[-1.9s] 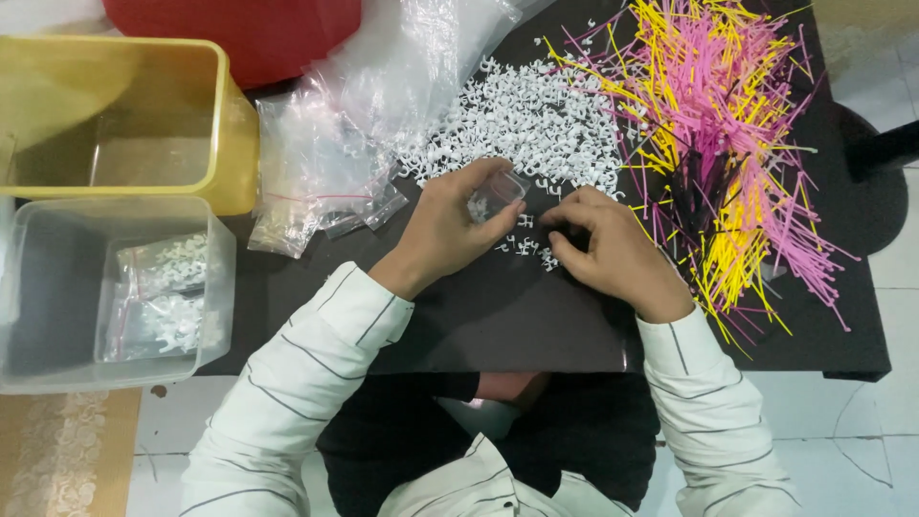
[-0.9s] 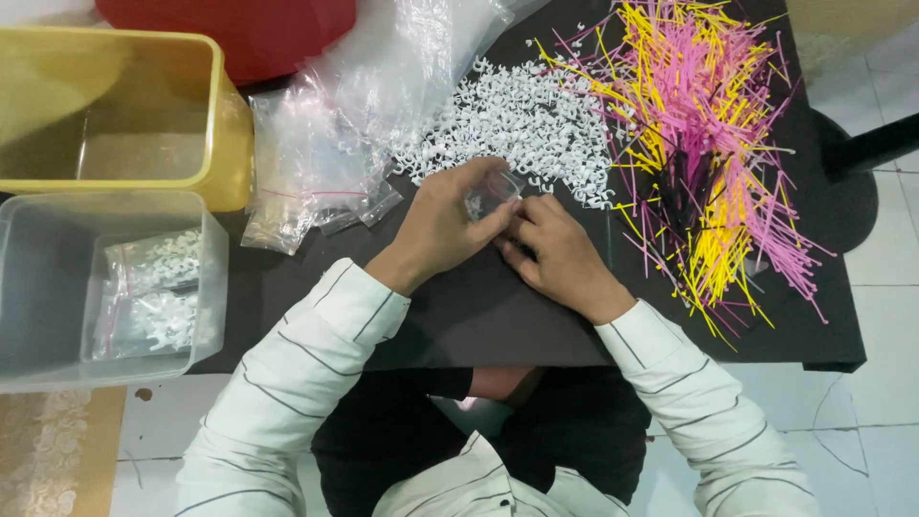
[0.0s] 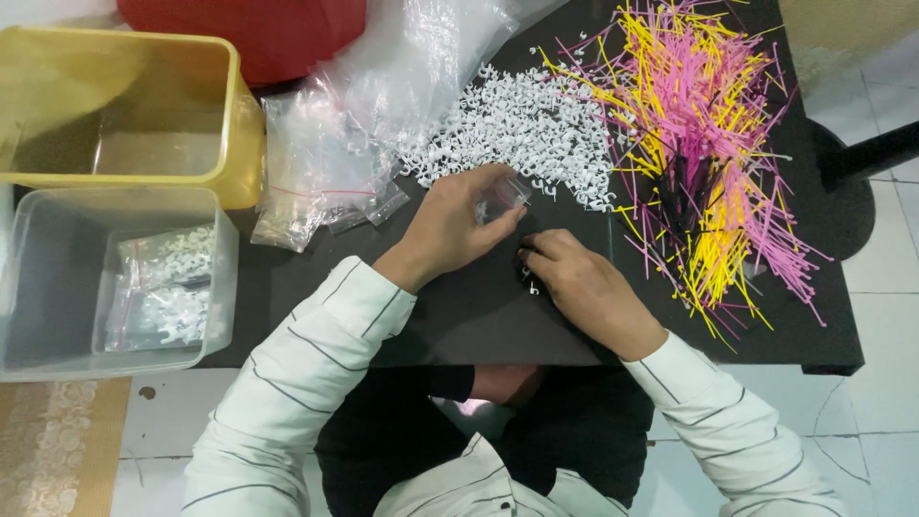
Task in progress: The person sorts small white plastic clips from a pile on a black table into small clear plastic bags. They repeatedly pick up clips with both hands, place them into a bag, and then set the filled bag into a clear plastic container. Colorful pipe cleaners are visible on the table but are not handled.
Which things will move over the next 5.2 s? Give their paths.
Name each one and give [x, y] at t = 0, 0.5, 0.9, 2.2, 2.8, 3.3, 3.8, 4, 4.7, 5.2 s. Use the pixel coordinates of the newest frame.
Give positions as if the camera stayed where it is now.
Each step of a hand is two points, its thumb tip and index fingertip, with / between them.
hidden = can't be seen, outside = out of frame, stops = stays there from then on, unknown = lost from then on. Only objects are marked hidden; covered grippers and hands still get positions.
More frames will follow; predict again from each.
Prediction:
small bunch of white plastic clips: [530, 279] [539, 270] [539, 270] [502, 245] [496, 242] [513, 243] [520, 207] [518, 205] hidden hidden
left hand: [522, 212]/[517, 174] [522, 224]/[523, 183] [532, 232]/[532, 185] [512, 206]/[511, 162] [512, 205]/[508, 164] [514, 213]/[513, 172] [527, 230]/[530, 183] [527, 229]/[528, 182] [509, 204]/[506, 161] [514, 215]/[513, 171]
right hand: [536, 263]/[527, 263] [545, 246]/[537, 234] [533, 210]/[520, 199] [513, 255]/[506, 235] [515, 264]/[505, 261] [520, 252]/[518, 249] [531, 204]/[522, 194] [533, 201]/[523, 189] [513, 260]/[502, 261] [533, 247]/[522, 238]

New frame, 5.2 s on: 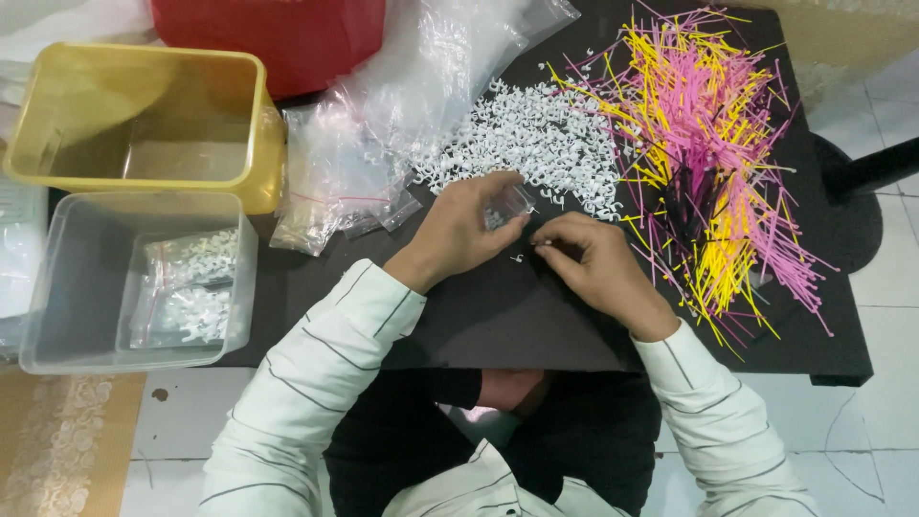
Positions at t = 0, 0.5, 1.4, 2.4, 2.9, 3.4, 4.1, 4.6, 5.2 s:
small clear zip bag: [505, 207] [513, 215] [509, 213] [501, 239] [501, 239] [489, 230] [171, 278] [174, 290] [174, 290]
left hand: [524, 220]/[523, 178] [533, 230]/[536, 186] [528, 224]/[530, 180] [492, 220]/[482, 223] [486, 219]/[481, 222] [471, 226]/[478, 197] [119, 267]/[89, 236] [352, 256]/[341, 212] [475, 204]/[483, 190]
right hand: [542, 252]/[531, 243] [550, 210]/[540, 195] [552, 228]/[552, 219] [515, 255]/[510, 253] [512, 255]/[514, 254] [497, 249]/[504, 244] [159, 263]/[145, 221] [510, 184]/[507, 168] [499, 200]/[489, 184]

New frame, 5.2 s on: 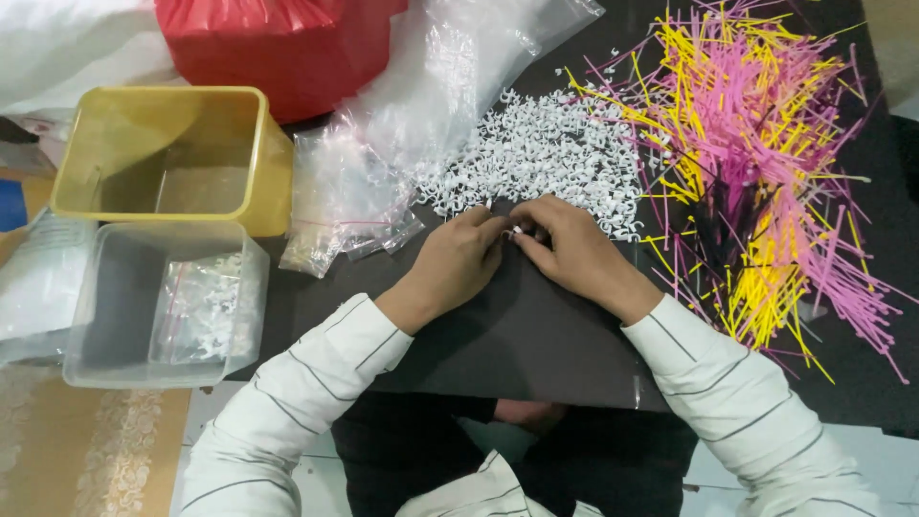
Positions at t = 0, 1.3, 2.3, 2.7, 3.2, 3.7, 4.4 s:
small bunch of white plastic clips: [515, 230] [500, 266] [508, 264] [517, 270] [520, 272] [529, 269] [521, 277]
left hand: [493, 240]/[502, 224] [458, 240]/[462, 230] [490, 275]/[501, 249] [501, 279]/[516, 258] [499, 284]/[513, 261] [495, 280]/[512, 257] [492, 280]/[508, 255]
right hand: [519, 236]/[509, 219] [526, 257]/[505, 244] [607, 211]/[593, 201] [582, 246]/[579, 243] [557, 256]/[549, 251] [553, 256]/[544, 245] [553, 261]/[539, 241]

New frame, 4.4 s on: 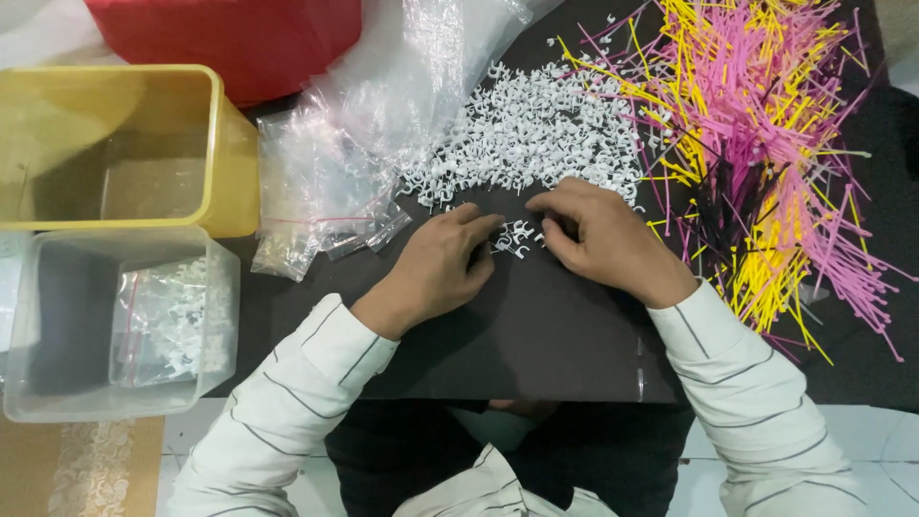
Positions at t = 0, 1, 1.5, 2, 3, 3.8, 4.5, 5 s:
left hand: [483, 250]/[497, 223] [421, 214]/[421, 201] [421, 191]/[421, 191] [408, 186]/[415, 184] [433, 241]/[430, 230] [438, 243]/[435, 230] [477, 250]/[477, 240] [448, 227]/[463, 206]
right hand: [544, 226]/[528, 207] [528, 249]/[512, 216] stops

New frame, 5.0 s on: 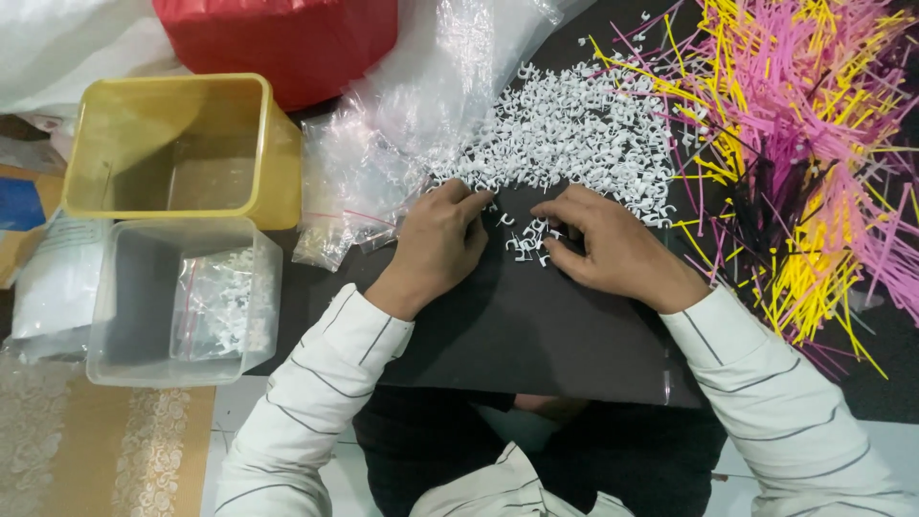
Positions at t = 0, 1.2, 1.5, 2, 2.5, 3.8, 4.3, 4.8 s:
left hand: [471, 222]/[487, 202] [489, 236]/[504, 222] [475, 224]/[485, 215] [480, 197]/[486, 187] [499, 221]/[509, 213] [509, 274]/[511, 215] [527, 276]/[525, 228] [553, 255]/[562, 225]
right hand: [547, 242]/[537, 213] [533, 222]/[504, 208] [530, 228]/[508, 210] [538, 229]/[521, 219] [544, 206]/[528, 180] [549, 277]/[528, 211] [626, 191]/[617, 168] [674, 220]/[661, 209]

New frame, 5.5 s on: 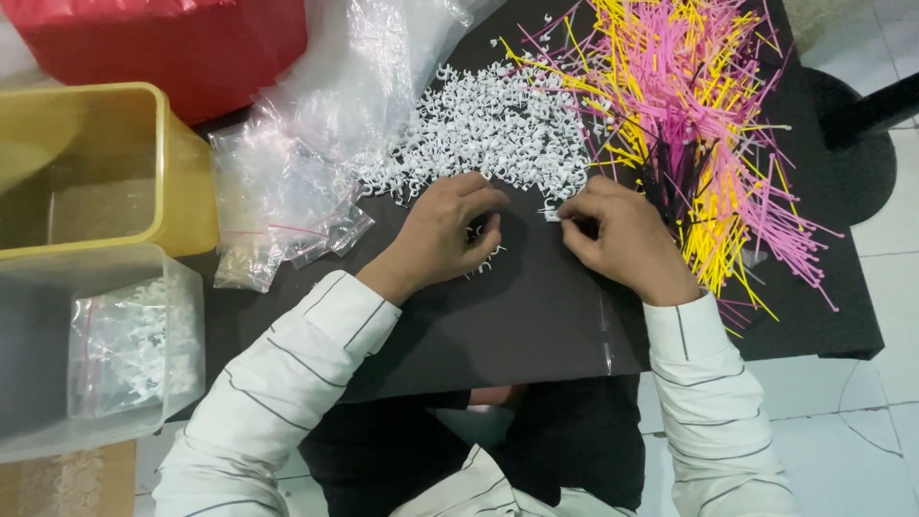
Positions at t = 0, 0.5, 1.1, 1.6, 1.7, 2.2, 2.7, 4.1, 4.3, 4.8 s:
right hand: [566, 226]/[560, 217] [576, 224]/[559, 215] [577, 219]/[553, 207] [556, 236]/[531, 220] [563, 226]/[534, 206] [585, 209]/[571, 189] [554, 218]/[543, 205] [559, 214]/[558, 193] [561, 214]/[568, 207] [545, 224]/[558, 229]

